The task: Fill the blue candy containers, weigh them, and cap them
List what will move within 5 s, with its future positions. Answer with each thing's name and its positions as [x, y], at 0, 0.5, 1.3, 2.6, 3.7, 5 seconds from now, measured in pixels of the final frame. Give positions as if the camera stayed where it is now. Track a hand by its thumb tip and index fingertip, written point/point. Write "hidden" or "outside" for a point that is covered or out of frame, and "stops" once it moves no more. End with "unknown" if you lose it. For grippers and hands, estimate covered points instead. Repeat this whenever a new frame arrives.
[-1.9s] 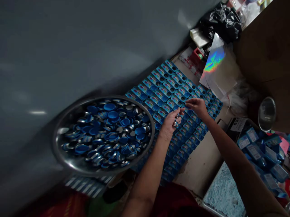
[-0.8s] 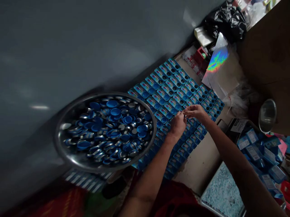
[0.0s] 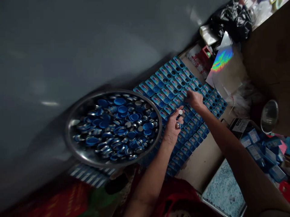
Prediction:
handful of small blue and silver caps: [179, 120] [187, 117] [165, 76] hidden [167, 68] hidden
left hand: [181, 107]/[183, 108] [189, 97]/[189, 106] [167, 63]/[168, 66] unknown
right hand: [186, 100]/[187, 97] [189, 101]/[185, 101] [184, 85]/[185, 80] [178, 72]/[175, 68] [167, 74]/[172, 74] [160, 88]/[157, 86]

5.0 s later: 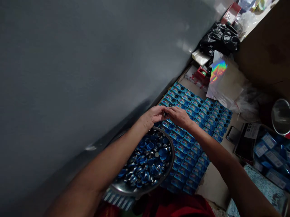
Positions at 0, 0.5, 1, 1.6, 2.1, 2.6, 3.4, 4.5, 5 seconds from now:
handful of small blue and silver caps: hidden [163, 110] [160, 109] [163, 106] [163, 104] hidden hidden hidden hidden
right hand: [167, 115]/[165, 113] [179, 94]/[177, 94] [177, 96]/[177, 90] [177, 97]/[175, 95] [174, 101]/[175, 94] [168, 104]/[168, 102] [169, 106]/[167, 106] unknown

